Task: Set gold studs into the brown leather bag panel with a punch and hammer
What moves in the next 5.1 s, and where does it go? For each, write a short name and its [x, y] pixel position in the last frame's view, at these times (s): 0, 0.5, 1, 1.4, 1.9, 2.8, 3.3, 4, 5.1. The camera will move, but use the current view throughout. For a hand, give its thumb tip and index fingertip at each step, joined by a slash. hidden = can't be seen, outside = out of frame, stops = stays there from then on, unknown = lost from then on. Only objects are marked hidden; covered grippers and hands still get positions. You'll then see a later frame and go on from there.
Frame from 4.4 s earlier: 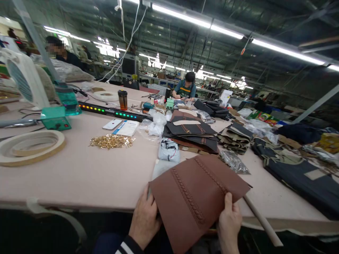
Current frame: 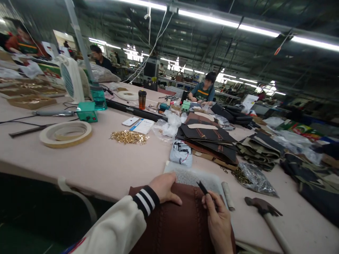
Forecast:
flat metal punch: [204, 190] [205, 189] [206, 191] [206, 193] [204, 193] [201, 198] [196, 197] [193, 195] [194, 192]
left hand: [183, 205]/[176, 184] [185, 190]/[184, 195] [188, 187]/[189, 189] [188, 186]/[189, 188] [188, 186]/[189, 188] [188, 187]/[188, 192] [186, 190]/[188, 193] [187, 189]/[188, 190] [186, 198]/[191, 201]
right hand: [207, 196]/[205, 194] [209, 189]/[211, 189] unknown

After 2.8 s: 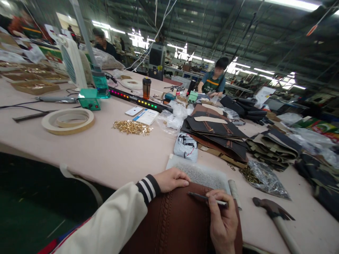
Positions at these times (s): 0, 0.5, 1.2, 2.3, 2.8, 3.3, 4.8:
flat metal punch: [208, 199] [202, 197] [199, 194] [200, 190] [197, 191] stops
claw hammer: [280, 224] [280, 224] [280, 224] [280, 224] [280, 224] [304, 244] [303, 225]
left hand: [193, 185]/[192, 189] [191, 187]/[192, 190] [191, 186]/[192, 187] [190, 196]/[195, 199] [194, 196]/[198, 196] [193, 195]/[197, 196] [193, 196]/[196, 199]
right hand: [212, 198]/[213, 199] [201, 196]/[201, 198] [197, 193]/[197, 196] [196, 190]/[195, 193] [266, 199]/[274, 198] [278, 227]/[273, 226] [267, 210]/[262, 196]

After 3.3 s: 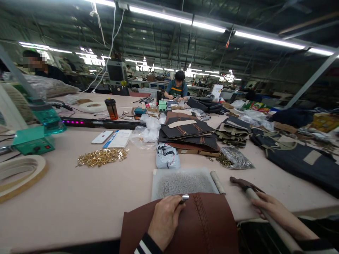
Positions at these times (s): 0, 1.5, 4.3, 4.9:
flat metal punch: [184, 198] [184, 198] hidden [189, 169]
claw hammer: [261, 205] [249, 193] hidden [239, 192]
small gold stud: hidden hidden [134, 157] [184, 203]
left hand: [182, 205]/[186, 204] [182, 206]/[186, 207] [184, 212]/[179, 201] [175, 212]/[179, 201]
right hand: [251, 198]/[249, 198] [236, 190]/[233, 178] [133, 153]/[136, 153] [186, 206]/[185, 196]

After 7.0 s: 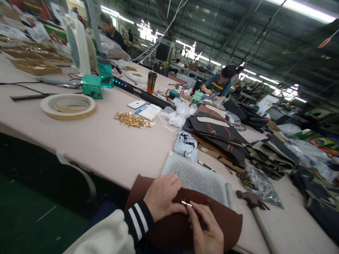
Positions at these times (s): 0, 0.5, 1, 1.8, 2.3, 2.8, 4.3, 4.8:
brown leather bag panel: [180, 222] [181, 223] [181, 222] [156, 197] [150, 188] [135, 165] [124, 162] [124, 162]
small gold stud: [186, 204] [186, 203] [188, 202] hidden hidden [127, 183] hidden hidden

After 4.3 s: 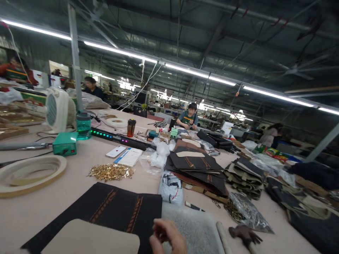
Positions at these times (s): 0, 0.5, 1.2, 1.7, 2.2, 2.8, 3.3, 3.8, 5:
small metal backing plate: hidden hidden hidden hidden [170, 178] [97, 252] outside outside outside
right hand: [159, 233]/[159, 219] [172, 185]/[168, 182] [167, 190]/[166, 190] [170, 185]/[170, 186] [168, 182]/[169, 181] outside outside outside outside

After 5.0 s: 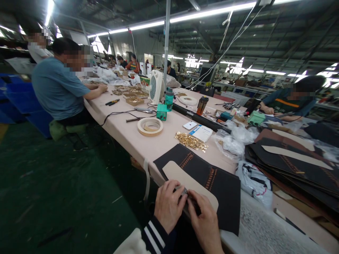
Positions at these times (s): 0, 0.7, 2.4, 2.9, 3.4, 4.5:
grey cylindrical rod: hidden hidden outside outside [277, 225] [198, 186]

